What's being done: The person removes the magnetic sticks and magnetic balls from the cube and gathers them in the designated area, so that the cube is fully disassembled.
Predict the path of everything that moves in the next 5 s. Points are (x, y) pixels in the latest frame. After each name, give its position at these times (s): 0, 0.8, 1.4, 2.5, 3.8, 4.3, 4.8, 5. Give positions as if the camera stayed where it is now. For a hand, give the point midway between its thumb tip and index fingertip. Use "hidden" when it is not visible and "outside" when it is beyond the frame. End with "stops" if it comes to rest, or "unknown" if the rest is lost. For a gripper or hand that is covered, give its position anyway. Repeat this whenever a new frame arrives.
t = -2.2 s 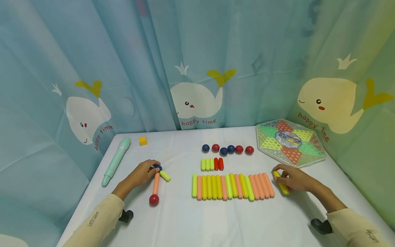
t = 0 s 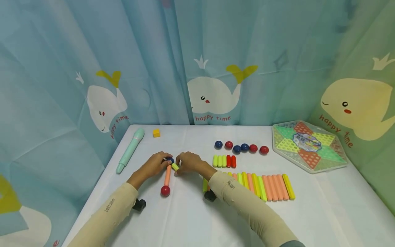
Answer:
short lime-green magnetic stick: (177, 168) (183, 165) (237, 162) stops
blue magnetic ball: (170, 161) (170, 162) (170, 162) (171, 162) (180, 162) stops
red magnetic ball: (165, 191) (165, 191) (165, 191) (165, 191) (164, 184) (162, 179) stops
left hand: (179, 160) (179, 161) (179, 162) (180, 162) (181, 180) (175, 178) stops
right hand: (184, 171) (188, 166) (242, 163) (245, 164) (193, 161) (186, 163) stops

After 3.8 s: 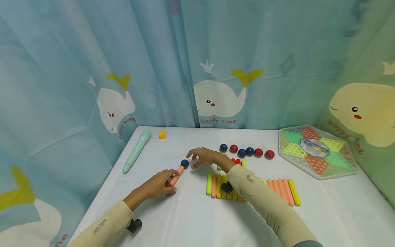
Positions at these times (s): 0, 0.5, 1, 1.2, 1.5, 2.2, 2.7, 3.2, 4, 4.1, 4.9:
blue magnetic ball: (185, 164) (185, 162) (185, 162) (186, 162) (187, 162) (207, 144) (216, 143) (215, 145) stops
right hand: (198, 163) (191, 165) (190, 166) (191, 167) (192, 167) (210, 148) (221, 145) (221, 147) (222, 147) (222, 147) (218, 147)

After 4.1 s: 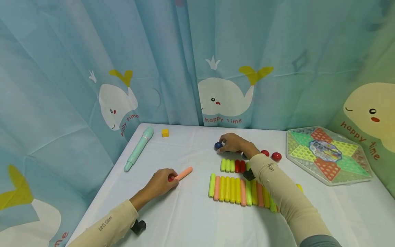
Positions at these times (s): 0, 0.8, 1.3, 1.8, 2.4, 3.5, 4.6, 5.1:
long salmon magnetic stick: (184, 174) (184, 174) (184, 174) (185, 174) (186, 175) (183, 183) (188, 188) (190, 202)
red magnetic ball: (171, 179) (171, 179) (171, 179) (171, 180) (175, 187) (187, 193) (205, 181) (222, 187)
left hand: (185, 180) (185, 180) (186, 180) (186, 179) (187, 179) (191, 185) (203, 188) (207, 198)
right hand: (226, 148) (222, 147) (223, 147) (227, 143) (229, 151) (211, 179) (209, 184) (227, 189)

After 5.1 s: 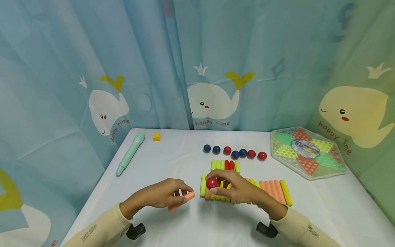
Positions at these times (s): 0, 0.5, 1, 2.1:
long salmon magnetic stick: (182, 200) (188, 185) (197, 186) (198, 186)
red magnetic ball: (212, 183) (235, 173) (239, 172) (202, 144)
left hand: (199, 196) (199, 177) (207, 178) (171, 156)
right hand: (216, 185) (240, 175) (243, 174) (208, 144)

